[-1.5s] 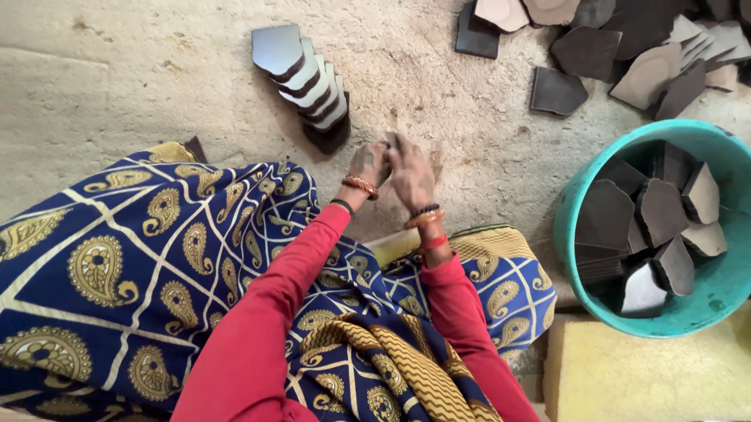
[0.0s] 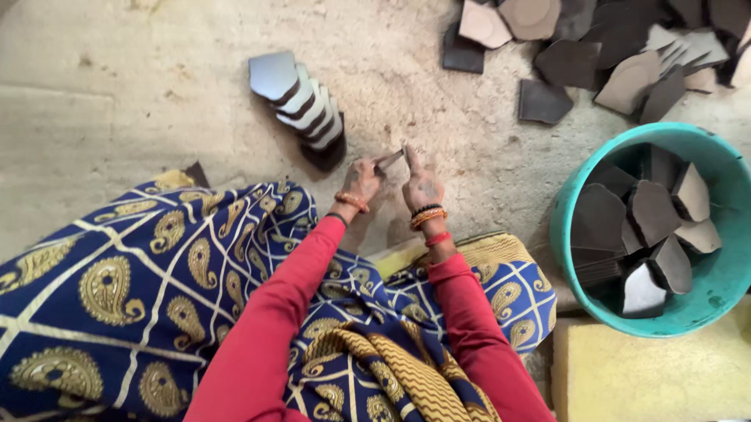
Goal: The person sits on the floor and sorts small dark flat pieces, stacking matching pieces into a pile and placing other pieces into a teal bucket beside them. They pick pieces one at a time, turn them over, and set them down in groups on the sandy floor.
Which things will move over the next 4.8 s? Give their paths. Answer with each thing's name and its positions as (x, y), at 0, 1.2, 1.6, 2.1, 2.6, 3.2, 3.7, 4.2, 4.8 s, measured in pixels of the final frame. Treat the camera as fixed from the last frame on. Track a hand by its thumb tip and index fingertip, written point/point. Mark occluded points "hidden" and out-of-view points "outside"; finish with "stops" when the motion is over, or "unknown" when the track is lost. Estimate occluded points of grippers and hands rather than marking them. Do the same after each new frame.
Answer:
dark brown pentagonal tile piece: (388, 161) (388, 165) (385, 169) (382, 168) (381, 167) (388, 161) (388, 160) (389, 161) (411, 145)
narrow rectangular sanding stone: (406, 154) (375, 172) (395, 157) (392, 158) (390, 157) (376, 168) (373, 167) (376, 168) (424, 136)
left hand: (386, 170)/(393, 153) (382, 171)/(387, 166) (386, 169)/(392, 152) (386, 167)/(392, 155) (385, 167)/(391, 152) (382, 162)/(387, 153) (381, 162)/(386, 155) (382, 170)/(388, 155) (415, 157)/(419, 135)
right hand: (413, 170)/(404, 131) (390, 183)/(377, 157) (401, 179)/(397, 142) (402, 177)/(395, 144) (400, 174)/(392, 144) (388, 194)/(380, 157) (394, 199)/(380, 161) (393, 181)/(384, 153) (415, 158)/(418, 148)

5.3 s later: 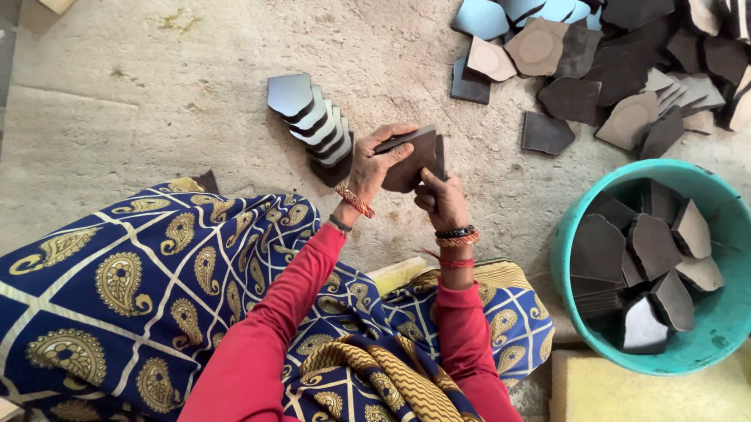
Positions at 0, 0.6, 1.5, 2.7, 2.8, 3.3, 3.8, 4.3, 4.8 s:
dark brown pentagonal tile piece: (408, 158) (406, 165) (424, 148) (716, 286) stops
dark pentagonal tile piece with glossy face: (290, 94) (290, 94) (290, 94) (290, 94) (289, 99) (283, 89) (405, 163) (401, 177) (405, 181)
narrow rectangular sanding stone: (439, 158) (449, 156) (471, 146) (491, 161) (471, 159) (441, 161) (445, 155) (433, 171) (399, 194)
left hand: (411, 146)/(414, 130) (389, 127)/(393, 129) (438, 178)/(402, 128) (287, 111)/(268, 116) (282, 103)/(263, 114) (282, 94)/(271, 98) (393, 159)/(394, 148) (394, 184)/(393, 168) (397, 183)/(392, 178)
right hand: (426, 169)/(429, 173) (435, 173)/(435, 170) (460, 158)/(456, 154) (474, 163)/(473, 154) (454, 167)/(453, 158) (432, 169)/(442, 157) (443, 155)/(449, 143) (435, 170)/(433, 154) (401, 208)/(404, 174)

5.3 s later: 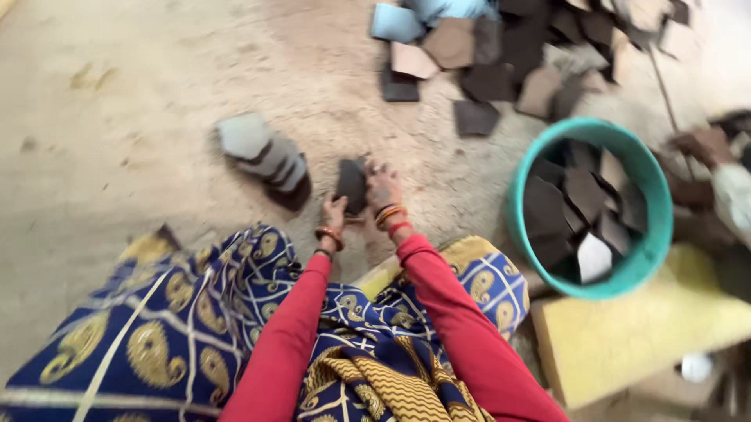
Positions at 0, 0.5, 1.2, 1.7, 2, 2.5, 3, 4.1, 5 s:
narrow rectangular sanding stone: (366, 170) (363, 182) (367, 180) (380, 184) (347, 197) (356, 183) (350, 199) (370, 195) (378, 175)
left hand: (350, 181)/(336, 170) (343, 193)/(343, 195) (342, 192)/(339, 187) (344, 189)/(342, 190) (345, 188)/(337, 186) (344, 192)/(343, 191) (346, 193)/(342, 188) (356, 199)/(351, 199) (354, 199)/(351, 197)
right hand: (365, 178)/(363, 147) (359, 194)/(362, 162) (363, 187)/(364, 161) (377, 185)/(362, 161) (333, 219)/(346, 197) (354, 193)/(356, 172) (339, 227)/(349, 185) (371, 210)/(367, 179) (381, 181)/(375, 158)

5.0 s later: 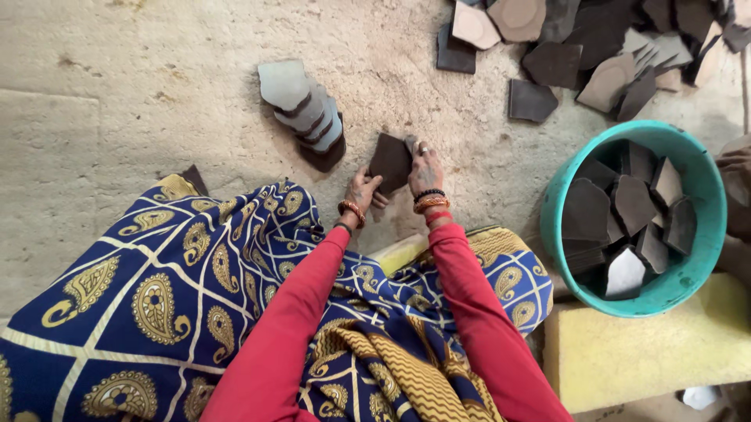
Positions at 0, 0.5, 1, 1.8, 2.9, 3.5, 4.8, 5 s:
narrow rectangular sanding stone: (413, 149) (410, 150) (410, 159) (393, 147) (383, 131) (381, 131) (386, 160) (390, 155)
right hand: (415, 156)/(413, 130) (413, 159)/(410, 135) (412, 165)/(409, 141) (393, 155)/(388, 133) (384, 141)/(377, 117) (383, 142)/(377, 119) (384, 177)/(387, 143) (391, 171)/(391, 137)

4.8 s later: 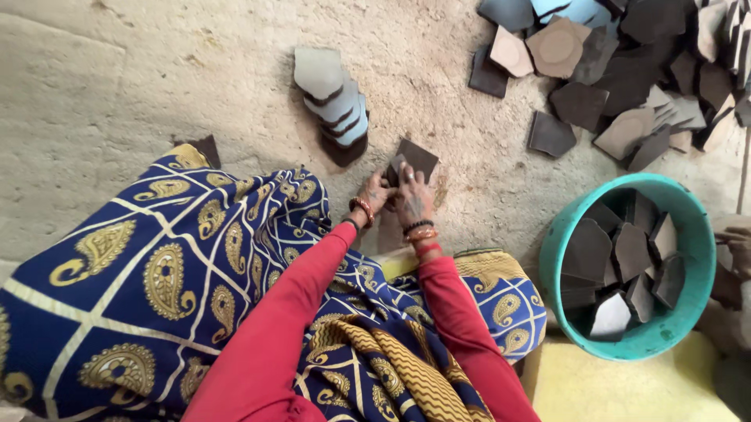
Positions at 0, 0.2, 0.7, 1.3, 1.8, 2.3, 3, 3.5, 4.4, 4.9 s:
narrow rectangular sanding stone: (400, 168) (404, 163) (404, 173) (409, 171) (423, 160) (424, 172) (428, 167) (420, 171) (418, 168) (415, 168)
right hand: (395, 184)/(404, 151) (402, 179)/(409, 146) (393, 194)/(410, 163) (400, 191)/(412, 163) (416, 181)/(429, 154) (437, 174)/(439, 165) (425, 172)/(425, 165) (425, 173)/(424, 153) (409, 183)/(424, 151) (405, 173)/(412, 150)

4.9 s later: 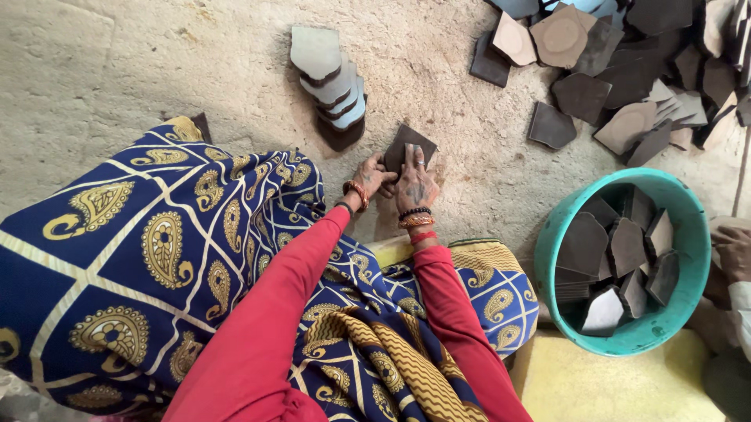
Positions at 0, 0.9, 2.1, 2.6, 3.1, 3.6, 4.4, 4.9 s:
narrow rectangular sanding stone: (412, 157) (412, 133) (405, 135) (405, 137) (404, 155) (396, 163) (408, 135) (406, 147)
right hand: (402, 162)/(409, 139) (399, 135)/(405, 111) (396, 135)/(395, 114) (403, 142)/(402, 118) (400, 159)/(389, 134) (391, 171)/(391, 148) (402, 139)/(405, 112) (404, 161)/(407, 136)

